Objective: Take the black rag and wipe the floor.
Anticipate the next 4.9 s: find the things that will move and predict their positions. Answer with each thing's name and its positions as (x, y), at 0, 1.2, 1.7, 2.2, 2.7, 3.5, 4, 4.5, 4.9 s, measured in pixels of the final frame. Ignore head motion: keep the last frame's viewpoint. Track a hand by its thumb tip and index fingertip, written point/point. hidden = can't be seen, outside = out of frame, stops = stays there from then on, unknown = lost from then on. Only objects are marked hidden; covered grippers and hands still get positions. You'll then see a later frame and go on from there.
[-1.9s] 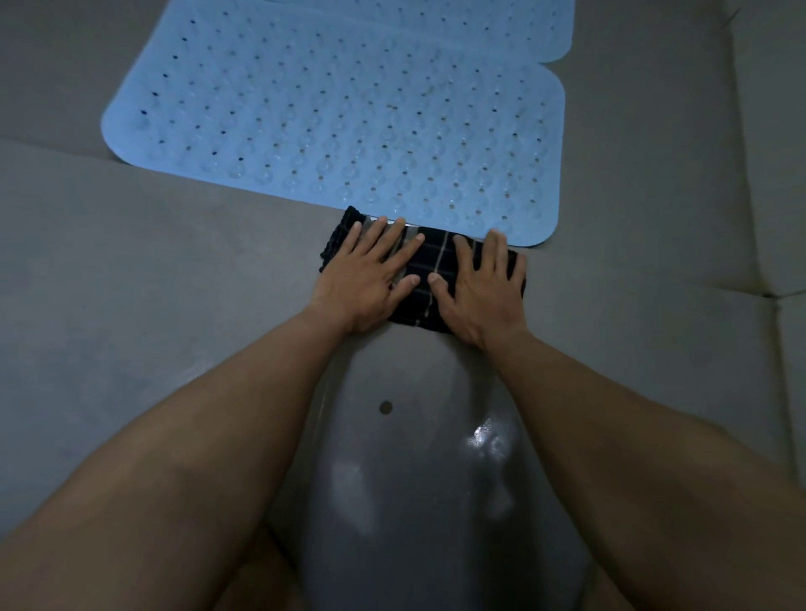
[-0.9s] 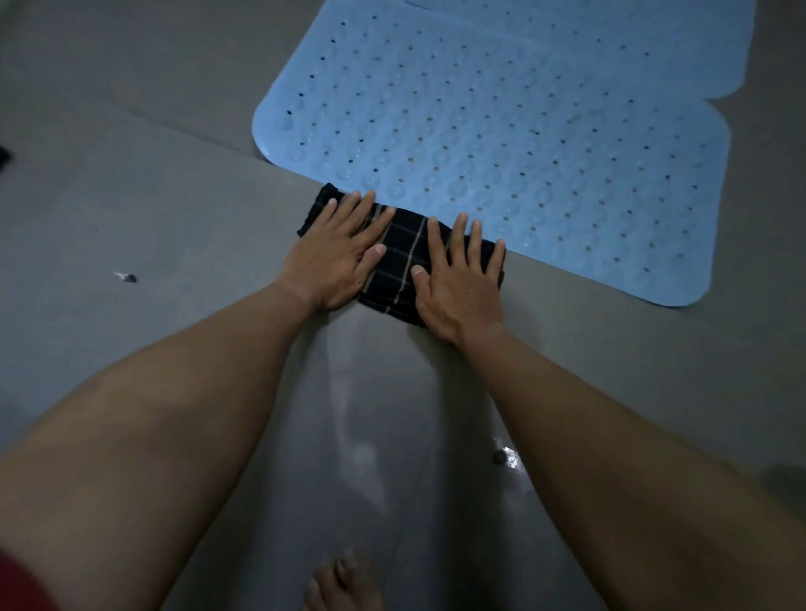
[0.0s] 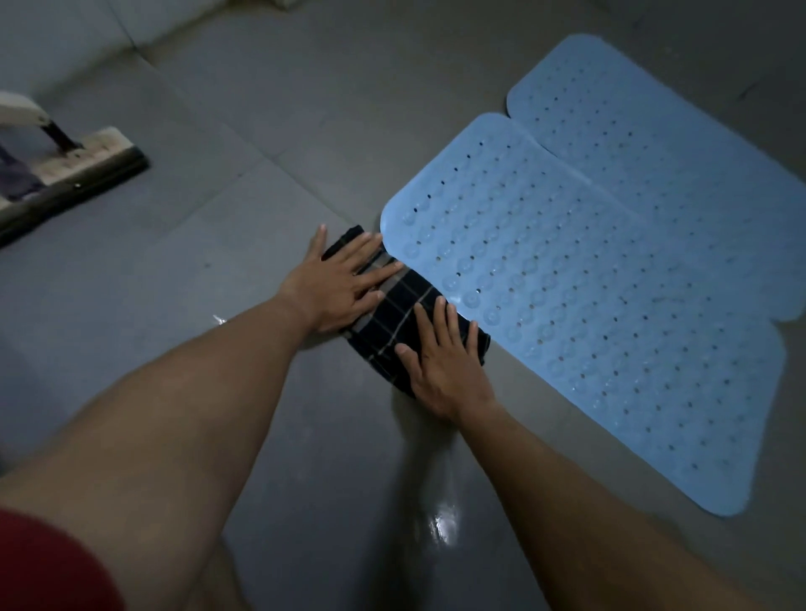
black plaid rag: (401, 312) (308, 175) (327, 139) (331, 128) (386, 95) (408, 70) (443, 45) (475, 28) (494, 20)
left hand: (379, 287)/(398, 252) (299, 150)/(300, 129) (319, 108)/(303, 98) (324, 120)/(315, 92) (389, 89)/(371, 58) (412, 64)/(397, 36) (445, 39)/(432, 8) (479, 21)/outside (499, 12)/outside
right hand: (403, 342)/(422, 301) (307, 184)/(333, 163) (338, 155)/(361, 131) (338, 152)/(363, 128) (394, 108)/(417, 88) (413, 84)/(443, 72) (452, 54)/(473, 57) (490, 29)/(510, 26) (512, 12)/(527, 18)

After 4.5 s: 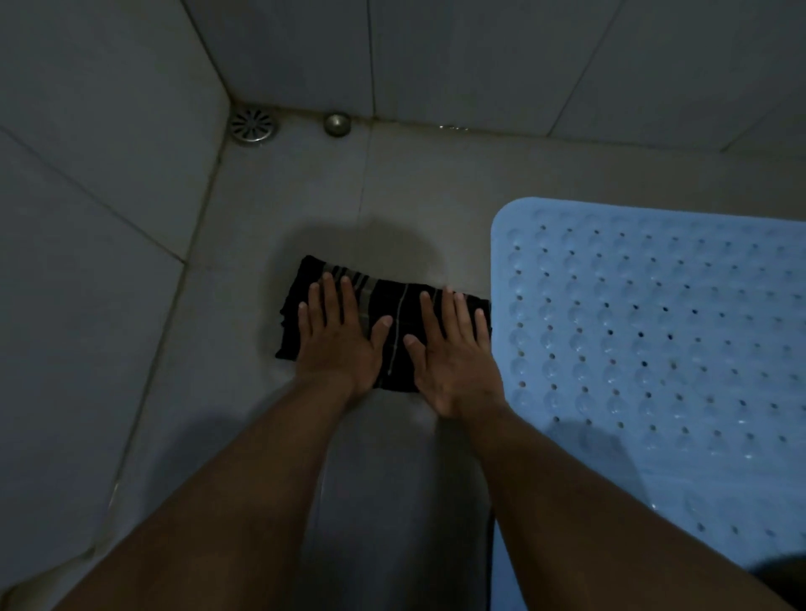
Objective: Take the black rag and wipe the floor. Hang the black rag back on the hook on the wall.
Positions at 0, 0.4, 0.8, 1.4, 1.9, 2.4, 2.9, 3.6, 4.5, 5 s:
black plaid rag: (385, 328) (396, 280) (397, 233) (394, 231) (400, 211) (408, 195) (467, 8) hidden hidden hidden
left hand: (383, 315)/(340, 277) (394, 264)/(350, 234) (398, 219)/(357, 192) (399, 217)/(358, 190) (400, 196)/(362, 169) (368, 178)/(363, 147) (390, 8)/(372, 5) unknown
right hand: (413, 334)/(428, 291) (422, 280)/(433, 244) (423, 231)/(435, 199) (420, 227)/(435, 196) (424, 210)/(437, 176) (457, 191)/(448, 158) outside unknown

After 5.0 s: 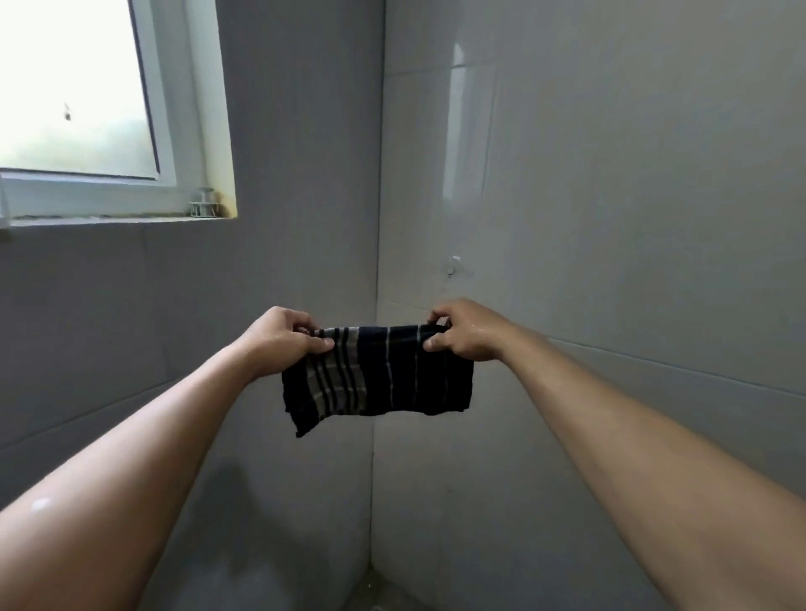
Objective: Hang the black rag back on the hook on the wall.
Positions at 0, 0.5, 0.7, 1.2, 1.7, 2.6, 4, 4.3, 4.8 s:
black plaid rag: (378, 372) (444, 312) (446, 291) (446, 283) (449, 292) (451, 299) (441, 299) (440, 290) (446, 291)
left hand: (331, 343)/(322, 348) (410, 284)/(407, 274) (412, 268)/(418, 257) (421, 259)/(440, 257) (418, 302)/(435, 278) (437, 290)/(434, 285) (431, 279)/(429, 279) (426, 271)/(432, 263) (434, 285)/(441, 275)
right hand: (423, 346)/(423, 333) (487, 297)/(482, 296) (487, 279)/(479, 262) (477, 270)/(464, 271) (469, 289)/(463, 279) (472, 279)/(468, 277) (469, 282)/(464, 282) (459, 283)/(454, 278) (464, 291)/(462, 283)

